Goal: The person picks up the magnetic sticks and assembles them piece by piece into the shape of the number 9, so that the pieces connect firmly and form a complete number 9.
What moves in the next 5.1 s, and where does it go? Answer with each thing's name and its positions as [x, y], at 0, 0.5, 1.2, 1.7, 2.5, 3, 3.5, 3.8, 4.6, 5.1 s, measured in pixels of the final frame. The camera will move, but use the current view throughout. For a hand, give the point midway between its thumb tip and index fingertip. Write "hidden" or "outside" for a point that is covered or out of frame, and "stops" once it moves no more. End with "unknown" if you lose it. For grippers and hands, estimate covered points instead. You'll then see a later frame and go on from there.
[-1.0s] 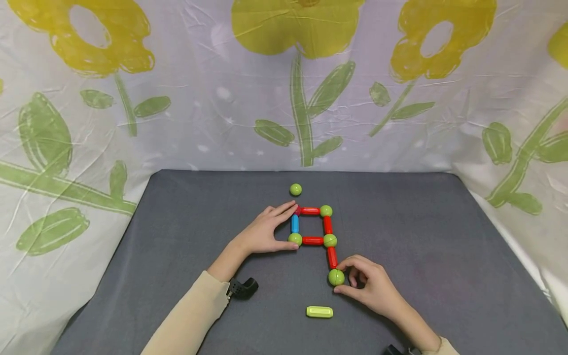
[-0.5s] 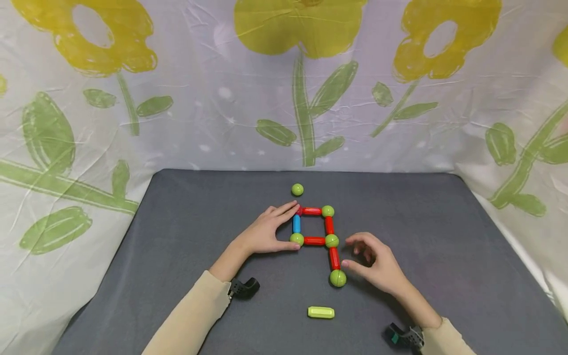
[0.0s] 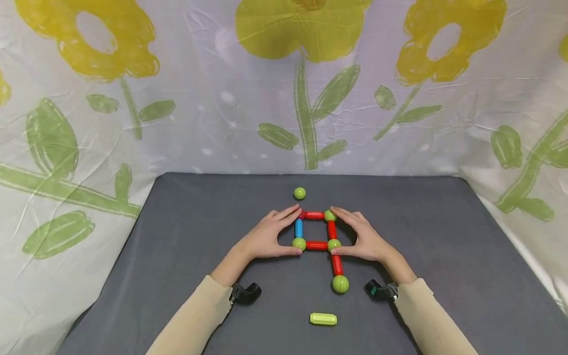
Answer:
lime green magnetic stick: [323, 319] [323, 319] [323, 319] [321, 311] [319, 287] stops
green magnetic ball: [300, 193] [300, 193] [300, 193] [300, 193] [300, 193] [300, 193] [300, 193] [300, 193] [296, 194] [297, 258]
left hand: [296, 229] [295, 229] [317, 312] [315, 312] [312, 288] [312, 285] [311, 283] [295, 216] [293, 193] [292, 257]

